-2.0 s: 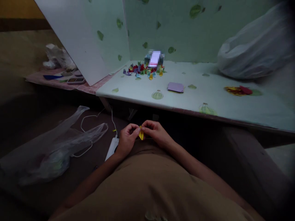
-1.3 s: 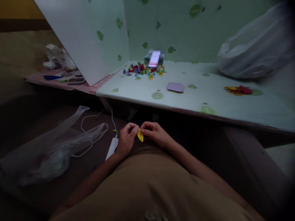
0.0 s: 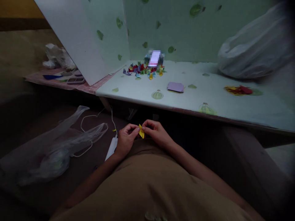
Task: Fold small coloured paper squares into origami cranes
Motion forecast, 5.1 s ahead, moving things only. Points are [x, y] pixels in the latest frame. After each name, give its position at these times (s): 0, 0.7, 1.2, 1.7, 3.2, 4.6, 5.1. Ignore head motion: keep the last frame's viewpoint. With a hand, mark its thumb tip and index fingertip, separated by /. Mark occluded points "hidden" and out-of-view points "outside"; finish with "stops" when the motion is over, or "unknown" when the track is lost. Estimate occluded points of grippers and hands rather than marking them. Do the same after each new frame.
left hand: [141, 128]/[139, 130] [142, 129]/[140, 129] [142, 129]/[140, 129] [141, 128]/[140, 129] [141, 130]/[140, 131] [141, 128]/[139, 130] [133, 124]/[133, 125]

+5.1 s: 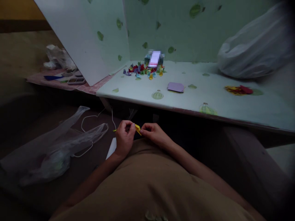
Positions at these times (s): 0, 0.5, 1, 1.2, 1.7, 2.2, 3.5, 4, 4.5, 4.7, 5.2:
folded yellow origami paper: [138, 129] [138, 127] [141, 126] [142, 126] [142, 128] [142, 128] [142, 128] [143, 125] [142, 125] [143, 126] [139, 123]
left hand: [133, 124]/[133, 125] [134, 125]/[133, 126] [137, 127]/[136, 126] [138, 128]/[137, 129] [140, 128]/[139, 128] [140, 129]/[139, 131] [140, 126]/[141, 127] [143, 130]/[141, 128] [140, 127]/[138, 128] [141, 128]/[139, 128] [139, 127]/[136, 127]
right hand: [138, 130]/[142, 134] [140, 130]/[143, 131] [144, 128]/[145, 128] [146, 128]/[145, 128] [146, 129]/[144, 128] [146, 129]/[145, 128] [142, 127]/[145, 128] [144, 127]/[146, 128] [141, 127]/[143, 130] [141, 128]/[144, 129] [141, 128]/[144, 126]

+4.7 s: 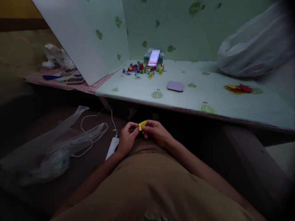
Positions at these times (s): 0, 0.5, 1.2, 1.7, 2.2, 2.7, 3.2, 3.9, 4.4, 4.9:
right hand: [141, 127]/[143, 129] [141, 128]/[144, 126] [143, 127]/[143, 128] [143, 127]/[141, 130] [142, 123]/[145, 123] [144, 121]/[147, 125] [147, 120]/[149, 123] [145, 122]/[146, 126] [147, 118]/[147, 121] [142, 124]/[145, 127]

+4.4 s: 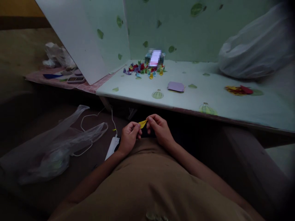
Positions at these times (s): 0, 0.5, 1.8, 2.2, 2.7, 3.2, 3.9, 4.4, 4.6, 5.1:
left hand: [141, 124]/[140, 130] [139, 123]/[140, 129] [139, 123]/[140, 129] [144, 126]/[142, 129] [140, 125]/[142, 133] [143, 128]/[142, 135] [147, 126]/[144, 131] [137, 122]/[137, 124] [139, 123]/[138, 123] [142, 127]/[140, 128]
right hand: [147, 118]/[147, 122] [142, 124]/[145, 127] [140, 125]/[146, 128] [142, 124]/[144, 127] [144, 121]/[148, 126] [145, 121]/[149, 126] [143, 122]/[146, 126] stops

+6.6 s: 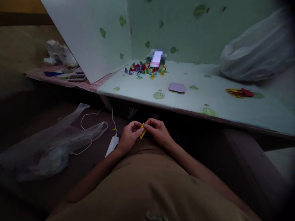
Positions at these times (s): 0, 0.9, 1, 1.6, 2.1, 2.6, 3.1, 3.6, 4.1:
folded yellow origami paper: [142, 131] [143, 129] [143, 129] [144, 127] stops
right hand: [143, 125]/[145, 128] [142, 124]/[146, 129] [143, 123]/[147, 128] [146, 121]/[149, 127] [147, 119]/[149, 126] [147, 121]/[149, 125] [145, 121]/[148, 126] [146, 121]/[147, 126] [144, 123]/[147, 126]

